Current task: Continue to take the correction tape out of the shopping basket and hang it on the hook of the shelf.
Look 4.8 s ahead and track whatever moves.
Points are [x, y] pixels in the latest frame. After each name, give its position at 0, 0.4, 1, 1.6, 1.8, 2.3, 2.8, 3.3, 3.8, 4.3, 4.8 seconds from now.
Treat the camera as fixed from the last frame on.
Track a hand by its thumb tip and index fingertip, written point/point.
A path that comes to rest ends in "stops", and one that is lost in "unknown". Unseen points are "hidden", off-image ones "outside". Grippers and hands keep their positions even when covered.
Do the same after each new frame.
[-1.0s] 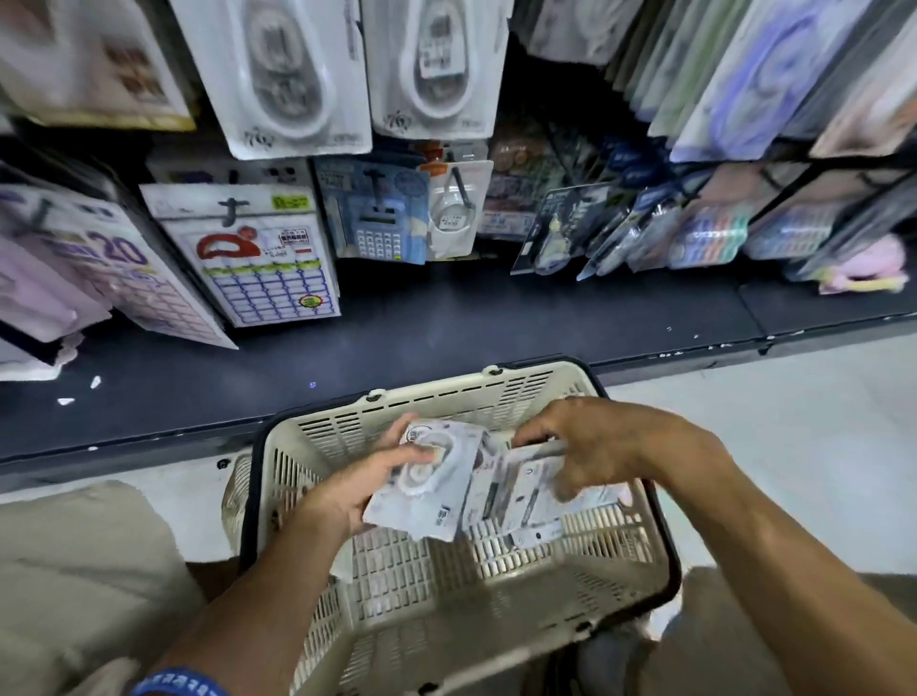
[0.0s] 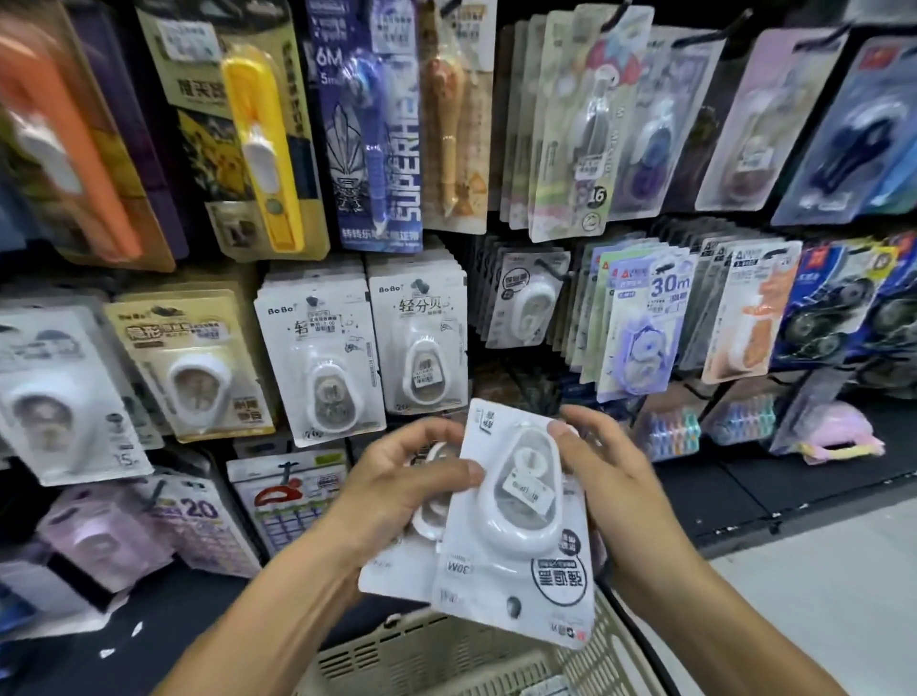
white correction tape pack: [549, 613] [552, 563] [582, 335] [539, 279] [539, 279] [539, 279] hidden hidden hidden hidden hidden
white correction tape pack: [517, 514] [483, 473] [469, 435] [495, 484] [561, 368] [613, 351] hidden hidden hidden hidden hidden
white correction tape pack: hidden hidden hidden hidden hidden [515, 328] [604, 341] [556, 300] hidden hidden hidden
white correction tape pack: hidden hidden hidden hidden hidden hidden [520, 337] [538, 372] [567, 337] hidden hidden
white correction tape pack: hidden hidden hidden hidden hidden hidden hidden hidden hidden [585, 338] [551, 303]
white correction tape pack: [418, 524] [400, 515] [373, 456] [431, 425] [429, 410] [453, 397] [457, 401] [458, 417] [435, 378] [455, 379] [513, 395]
left hand: [488, 486]/[480, 452] [439, 460]/[439, 437] [441, 405]/[419, 373] [494, 422]/[480, 382] [459, 363]/[449, 323] [479, 361]/[443, 278] [495, 373]/[439, 275] [479, 403]/[468, 346] [450, 362]/[433, 332] [474, 360]/[460, 335] [532, 434]/[498, 391]
right hand: [543, 423]/[549, 410] [557, 504]/[539, 469] [632, 344]/[624, 363] [540, 440]/[525, 399] [613, 347]/[593, 331] [644, 369]/[619, 370] [623, 360]/[605, 372] [584, 341]/[542, 325] [582, 341]/[577, 322] [609, 334]/[607, 319] [512, 413]/[519, 354]

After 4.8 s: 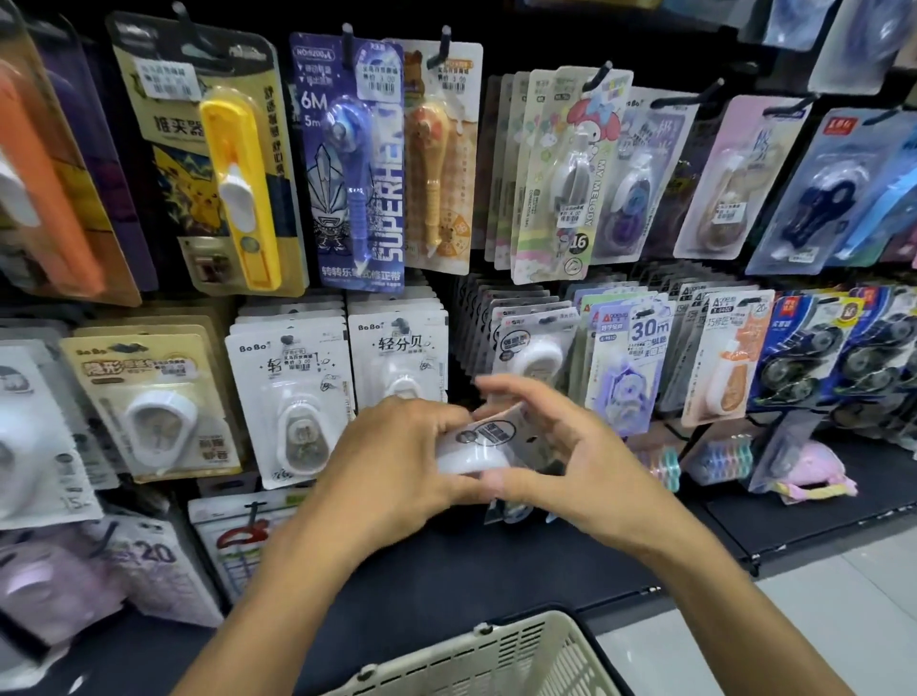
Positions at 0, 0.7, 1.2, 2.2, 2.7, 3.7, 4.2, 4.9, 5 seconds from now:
white correction tape pack: [490, 446] [492, 451] [554, 388] hidden hidden hidden hidden hidden hidden
white correction tape pack: hidden hidden hidden outside outside [533, 387] [556, 385] [516, 345] [516, 345]
white BoBo correction tape pack: hidden hidden hidden outside outside [479, 519] [449, 474] [431, 411] [427, 403]
left hand: [509, 488]/[475, 440] [468, 410]/[451, 383] [444, 419]/[455, 420] outside outside [467, 438]/[469, 442] [439, 389]/[438, 396] [355, 338]/[355, 335] [352, 341]/[346, 334]
right hand: [489, 467]/[497, 404] [558, 405]/[560, 397] [564, 380]/[567, 355] outside outside [549, 395]/[523, 388] [578, 372]/[579, 387] [441, 393]/[477, 373] [435, 384]/[459, 368]

